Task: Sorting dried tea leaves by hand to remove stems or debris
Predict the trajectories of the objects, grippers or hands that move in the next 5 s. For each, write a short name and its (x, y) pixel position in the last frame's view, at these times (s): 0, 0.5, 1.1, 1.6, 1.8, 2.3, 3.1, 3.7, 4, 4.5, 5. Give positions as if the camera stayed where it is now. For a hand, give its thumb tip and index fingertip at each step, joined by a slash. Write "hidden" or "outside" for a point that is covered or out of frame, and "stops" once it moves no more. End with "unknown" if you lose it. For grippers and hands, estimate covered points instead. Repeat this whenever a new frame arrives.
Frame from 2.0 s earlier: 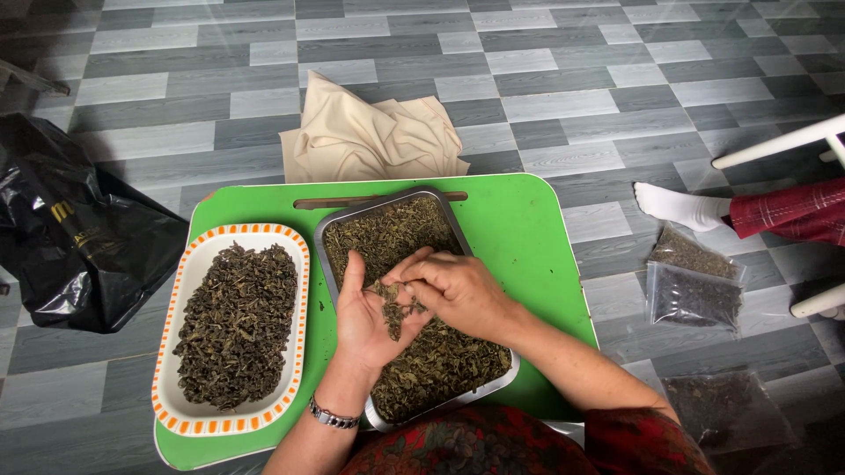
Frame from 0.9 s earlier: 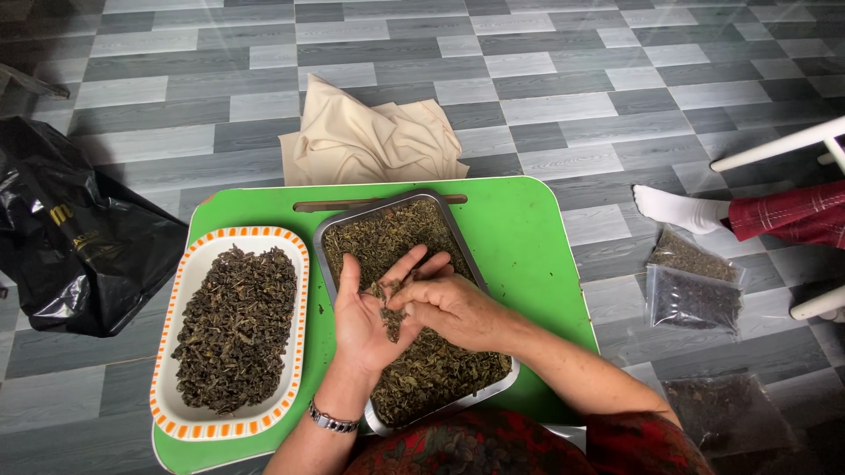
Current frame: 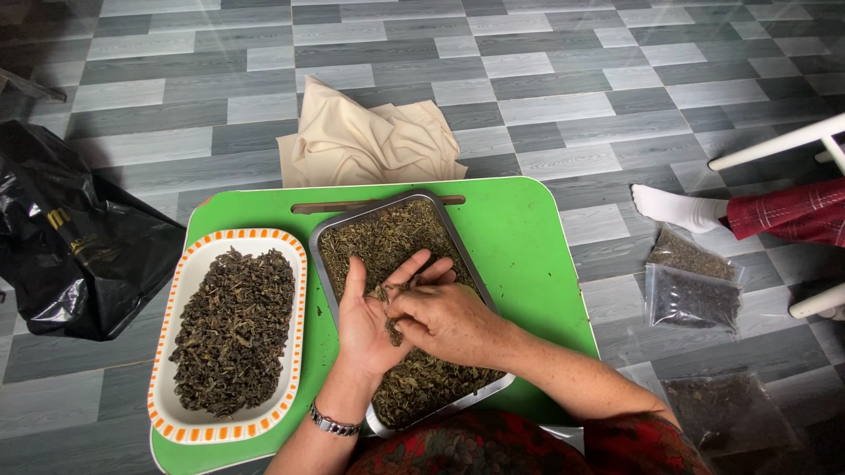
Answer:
left hand: (349, 260)/(429, 252) (340, 264)/(416, 250) (331, 263)/(408, 243) (335, 263)/(414, 244) (336, 262)/(409, 246) (332, 261)/(409, 242) (332, 261)/(409, 243) (327, 261)/(401, 239) (334, 261)/(403, 242) (327, 263)/(402, 241) (323, 265)/(400, 242)
right hand: (397, 318)/(394, 315) (431, 279)/(419, 282) (403, 312)/(393, 301) (407, 301)/(409, 308) (421, 282)/(413, 291) (401, 310)/(392, 311) (401, 322)/(399, 323) (463, 240)/(451, 247) (451, 262)/(435, 258) (418, 287)/(414, 290) (438, 260)/(429, 261)

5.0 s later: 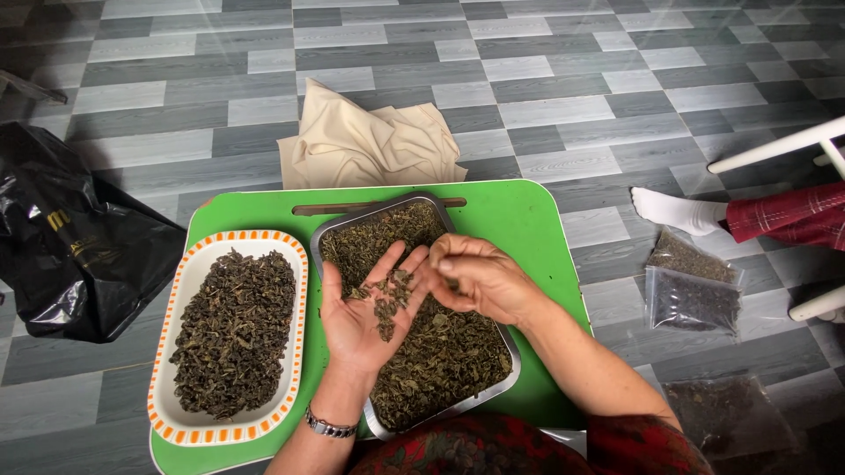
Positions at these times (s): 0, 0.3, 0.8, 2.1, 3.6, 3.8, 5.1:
left hand: (323, 267)/(400, 245) (325, 266)/(402, 244) (325, 266)/(402, 244) (329, 267)/(402, 242) (382, 282)/(393, 245) (377, 277)/(382, 240) (316, 311)/(319, 310)
right hand: (437, 263)/(428, 264) (419, 299)/(400, 311) (422, 300)/(409, 301) (427, 281)/(422, 284) (426, 202)/(419, 193) (428, 207)/(424, 193) (455, 205)/(450, 194)

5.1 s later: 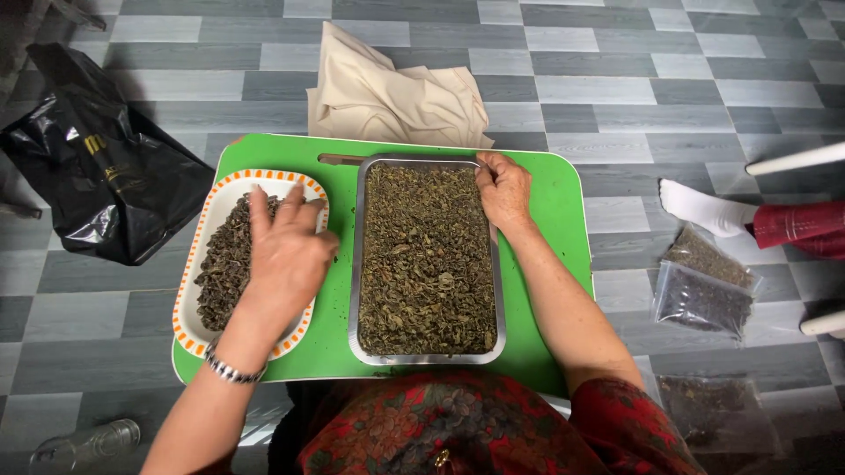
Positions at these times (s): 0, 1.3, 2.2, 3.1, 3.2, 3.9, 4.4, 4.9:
left hand: (332, 253)/(335, 252) (336, 253)/(328, 240) (338, 238)/(334, 226) (474, 277)/(458, 222) (473, 278)/(463, 236) (460, 291)/(462, 265) (448, 238)/(456, 220) (427, 281)/(428, 224)

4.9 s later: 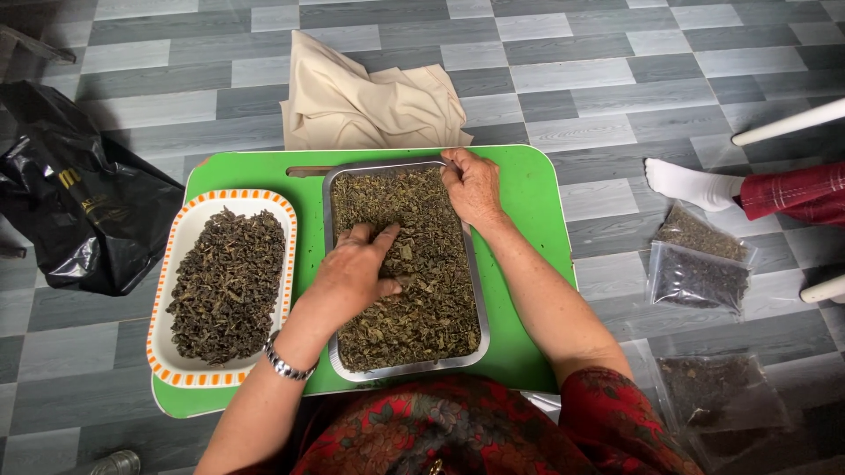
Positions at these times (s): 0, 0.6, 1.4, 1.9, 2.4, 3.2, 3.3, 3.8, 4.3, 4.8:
small handful of dried tea leaves: hidden (412, 256) (392, 238) (386, 235) (387, 240) (388, 246) (388, 247) (389, 257) (392, 262) (396, 252)
left hand: (397, 287)/(395, 229) (413, 268)/(424, 251) (371, 204)/(405, 202) (351, 205)/(395, 202) (339, 205)/(395, 203) (326, 207)/(394, 202) (325, 206)/(396, 202) (341, 207)/(407, 213) (353, 212)/(411, 229) (349, 207)/(414, 212)
right hand: (442, 169)/(440, 158) (443, 169)/(440, 158) (443, 168)/(442, 150) (414, 227)/(407, 225) (403, 229)/(399, 228) (401, 230)/(400, 232) (401, 227)/(400, 226) (396, 238)/(391, 231) (398, 247)/(399, 242) (411, 213)/(410, 215)

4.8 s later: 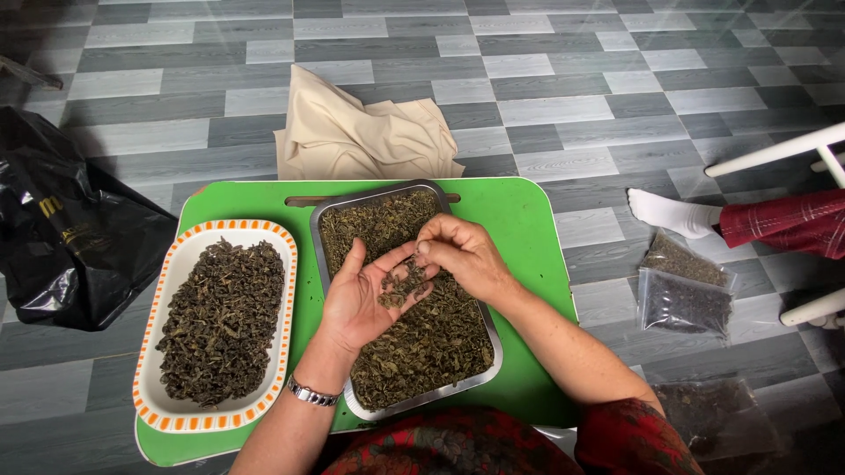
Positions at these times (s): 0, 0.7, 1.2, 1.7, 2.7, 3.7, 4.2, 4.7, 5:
small handful of dried tea leaves: (401, 285) (398, 288) (395, 283) (393, 283) (388, 283) (388, 284) (391, 280) (386, 278) (383, 274)
left hand: (355, 241)/(419, 245) (349, 244)/(408, 246) (335, 240)/(403, 236) (332, 243)/(402, 238) (330, 244)/(402, 242) (333, 240)/(406, 240) (327, 240)/(406, 235) (322, 241)/(396, 230) (316, 243)/(389, 228)
right hand: (420, 247)/(418, 248) (410, 266)/(402, 260) (434, 233)/(435, 229) (417, 258)/(407, 262) (409, 279)/(404, 281) (405, 281)/(406, 284) (434, 235)/(432, 231) (418, 273)/(411, 273) (421, 276)/(416, 279)

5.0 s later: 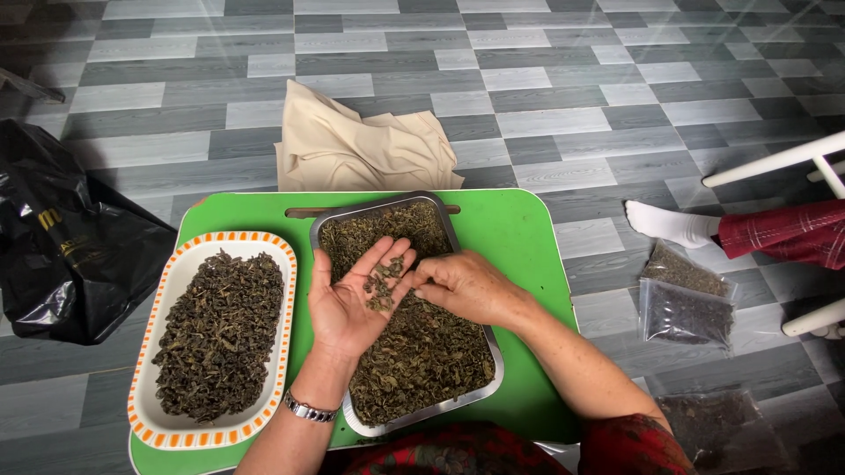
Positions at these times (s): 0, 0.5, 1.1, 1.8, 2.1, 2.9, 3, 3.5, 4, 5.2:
small handful of dried tea leaves: (382, 285) (392, 306) (396, 311) (398, 306) (401, 292) (397, 292) (399, 289) (393, 290) hidden hidden
left hand: (315, 253)/(388, 239) (337, 256)/(410, 252) (348, 254)/(418, 260) (349, 257)/(414, 259) (341, 254)/(407, 253) (333, 249)/(402, 244) (333, 252)/(399, 244) (329, 254)/(392, 240) (336, 252)/(381, 241) (411, 283)/(418, 265)
right hand: (420, 286)/(415, 289) (400, 285)/(391, 283) (407, 287)/(408, 297) (409, 286)/(405, 293) (429, 259)/(420, 254) (393, 279)/(387, 284) (401, 269)/(398, 277) (400, 279)/(397, 277) (230, 244)/(215, 242) (456, 212)/(449, 217)

